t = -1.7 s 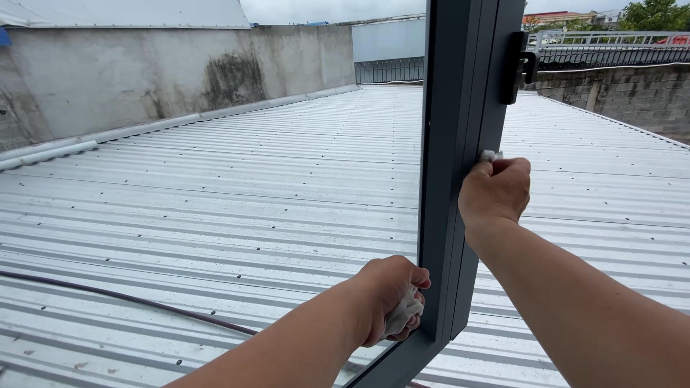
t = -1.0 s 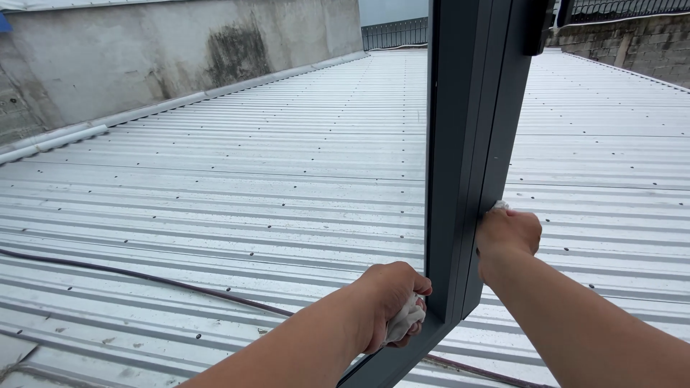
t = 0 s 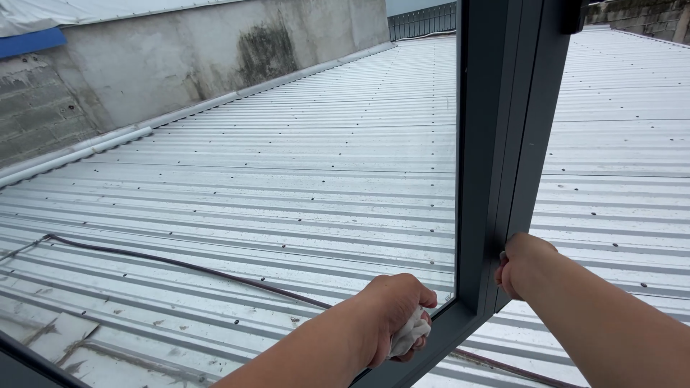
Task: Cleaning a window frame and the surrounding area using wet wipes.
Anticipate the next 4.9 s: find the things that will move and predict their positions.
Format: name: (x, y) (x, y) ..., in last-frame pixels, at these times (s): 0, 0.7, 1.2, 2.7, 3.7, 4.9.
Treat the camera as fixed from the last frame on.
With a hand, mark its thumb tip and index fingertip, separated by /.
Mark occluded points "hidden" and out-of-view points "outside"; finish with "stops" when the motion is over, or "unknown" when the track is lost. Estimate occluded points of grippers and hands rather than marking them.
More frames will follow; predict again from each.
large crumpled white wet wipe: (410, 333) outside outside hidden outside outside
small wadded white wet wipe: (502, 255) (300, 209) outside outside outside outside
left hand: (431, 301)/(426, 308) (319, 347)/(346, 351) outside unknown
right hand: (513, 249)/(509, 252) (297, 229)/(309, 224) outside outside outside outside

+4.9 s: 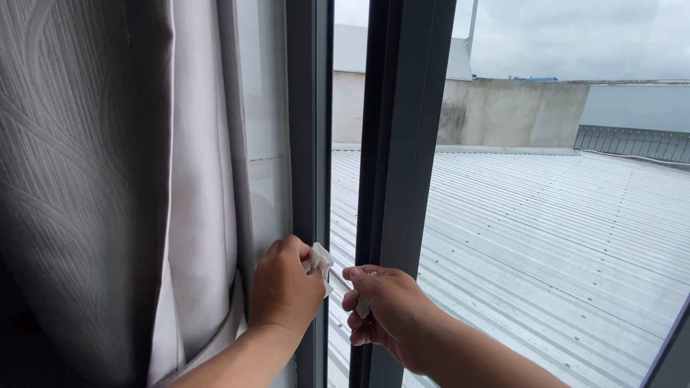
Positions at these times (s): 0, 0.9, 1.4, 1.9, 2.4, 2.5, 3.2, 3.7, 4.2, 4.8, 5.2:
large crumpled white wet wipe: (320, 263) (321, 190) (319, 179) (303, 13) (309, 170) (297, 104) (308, 199) (359, 318) (377, 191) (422, 266) (459, 151)
small wadded white wet wipe: (363, 305) (364, 309) (348, 220) (387, 248) (400, 309) (392, 300) (397, 345) (435, 314) (480, 276) (475, 269) (490, 278)
left hand: (321, 255)/(306, 242) (318, 193)/(293, 169) (325, 182)/(292, 155) (311, 26)/(293, 5) (299, 170)/(299, 160) (289, 103)/(296, 100) (301, 200)/(301, 194) (356, 322)/(361, 311) (375, 196)/(369, 190) (403, 256)/(409, 253) (438, 139)/(444, 138)
right hand: (353, 262)/(345, 273) (355, 274)/(337, 289) (343, 182)/(323, 201) (368, 243)/(350, 253) (383, 292)/(368, 304) (376, 289)/(363, 303) (382, 343)/(372, 360) (402, 316)/(393, 342) (462, 266)/(444, 271) (453, 263)/(434, 269) (469, 276)/(447, 276)

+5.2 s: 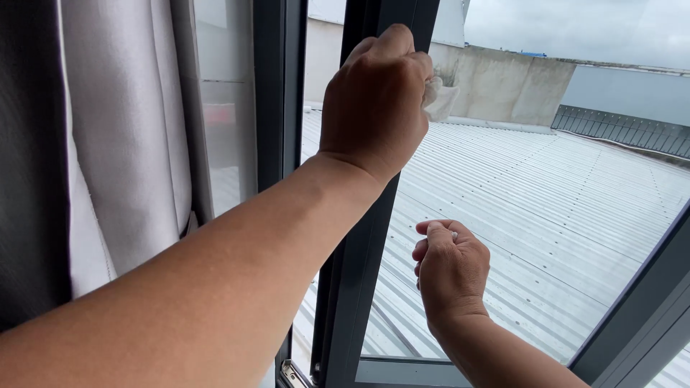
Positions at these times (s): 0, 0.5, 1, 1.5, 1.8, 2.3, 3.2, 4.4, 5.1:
large crumpled white wet wipe: (438, 98) (415, 223) (369, 315) (387, 306) (432, 129) (394, 250) (412, 250) (384, 298) (377, 328)
small wadded white wet wipe: (454, 235) (469, 258) (474, 263) (444, 275) (439, 280) (423, 272) hidden hidden hidden
left hand: (417, 82)/(424, 81) (400, 216)/(413, 212) (362, 309)/(373, 309) (377, 299)/(390, 301) (422, 112)/(436, 113) (388, 245)/(395, 239) (407, 256)/(397, 209) (330, 249)/(328, 234) (313, 274)/(314, 257)
right hand: (434, 232)/(413, 231) (448, 251)/(428, 249) (458, 254)/(438, 257) (429, 272)/(416, 268) (427, 286)/(411, 280) (408, 285)/(392, 274) (414, 235)/(393, 263) (377, 292)/(370, 313) (376, 312)/(366, 330)

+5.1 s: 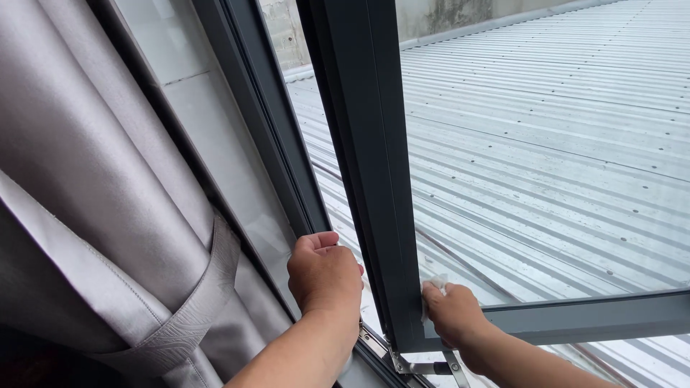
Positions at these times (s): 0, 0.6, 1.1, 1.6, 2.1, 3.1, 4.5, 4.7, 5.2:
large crumpled white wet wipe: (433, 291) (435, 285) (485, 310) (522, 315) outside outside (450, 323) (588, 313) (421, 338)
left hand: (340, 259)/(340, 239) (363, 290)/(372, 285) (373, 310)/(381, 305) (452, 332)/(457, 340) (484, 343)/(485, 334) (498, 337)/(503, 336) (412, 327)/(420, 328) (413, 329)/(421, 330) (380, 344)/(386, 345)
right hand: (429, 275)/(422, 295) (424, 276)/(424, 295) (483, 315)/(497, 319) (520, 323)/(531, 323) outside outside (453, 328)/(462, 333) (558, 320)/(563, 329) (421, 329)/(419, 341)

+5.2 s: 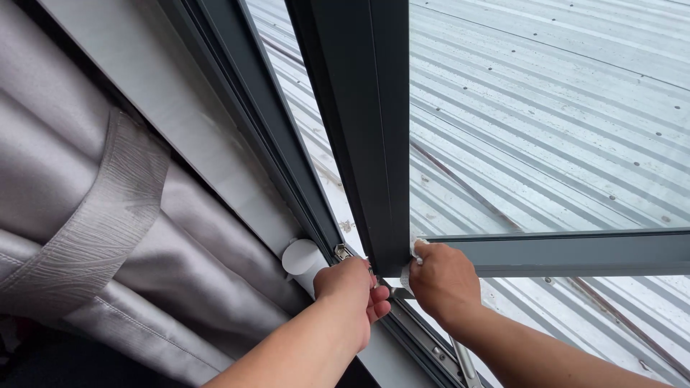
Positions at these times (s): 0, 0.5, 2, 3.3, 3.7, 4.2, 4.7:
large crumpled white wet wipe: (413, 262) (410, 225) (463, 200) (439, 297) (427, 332) (443, 332) (419, 296)
left hand: (365, 268)/(372, 270) (361, 272)/(369, 279) (375, 289)/(382, 282) (410, 292)/(418, 288) (412, 271)/(432, 316) (441, 254)/(438, 280) (383, 275)/(398, 279)
right hand: (414, 253)/(409, 265) (419, 210)/(405, 223) (483, 195)/(478, 207) (481, 283)/(461, 286) (462, 236)/(439, 251) (471, 227)/(425, 252) (404, 269)/(394, 271)

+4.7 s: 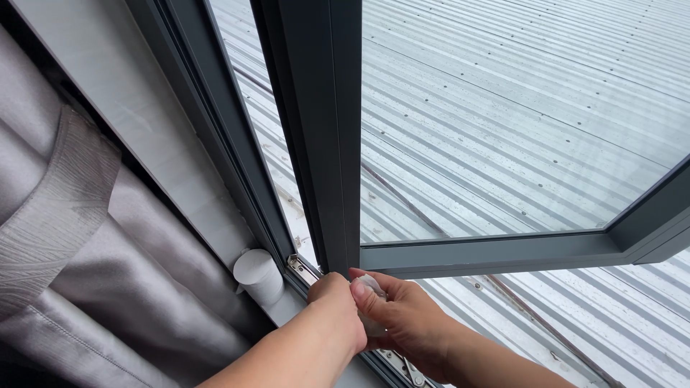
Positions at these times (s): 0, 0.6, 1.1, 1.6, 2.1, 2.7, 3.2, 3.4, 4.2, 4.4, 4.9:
large crumpled white wet wipe: (370, 302) (516, 249) (367, 261) (402, 320) (402, 330) (385, 315) (319, 277) (321, 319) (345, 287) (357, 287) (383, 275)
left hand: (336, 285)/(350, 289) (331, 285)/(340, 285) (302, 286)/(317, 287) (310, 286)/(323, 286) (345, 267)/(340, 279) (334, 273)/(340, 287) (296, 269)/(331, 276) (300, 282)/(316, 278) (310, 248)/(325, 257) (324, 253)/(338, 260) (343, 245)/(349, 258)
right hand: (357, 274)/(347, 280) (524, 245)/(532, 251) (366, 262)/(368, 257) (402, 310)/(410, 316) (398, 309)/(400, 320) (374, 292)/(374, 298) (277, 289)/(308, 283) (286, 299)/(289, 311) (359, 235)/(354, 250) (392, 223)/(385, 242) (377, 221)/(380, 264)

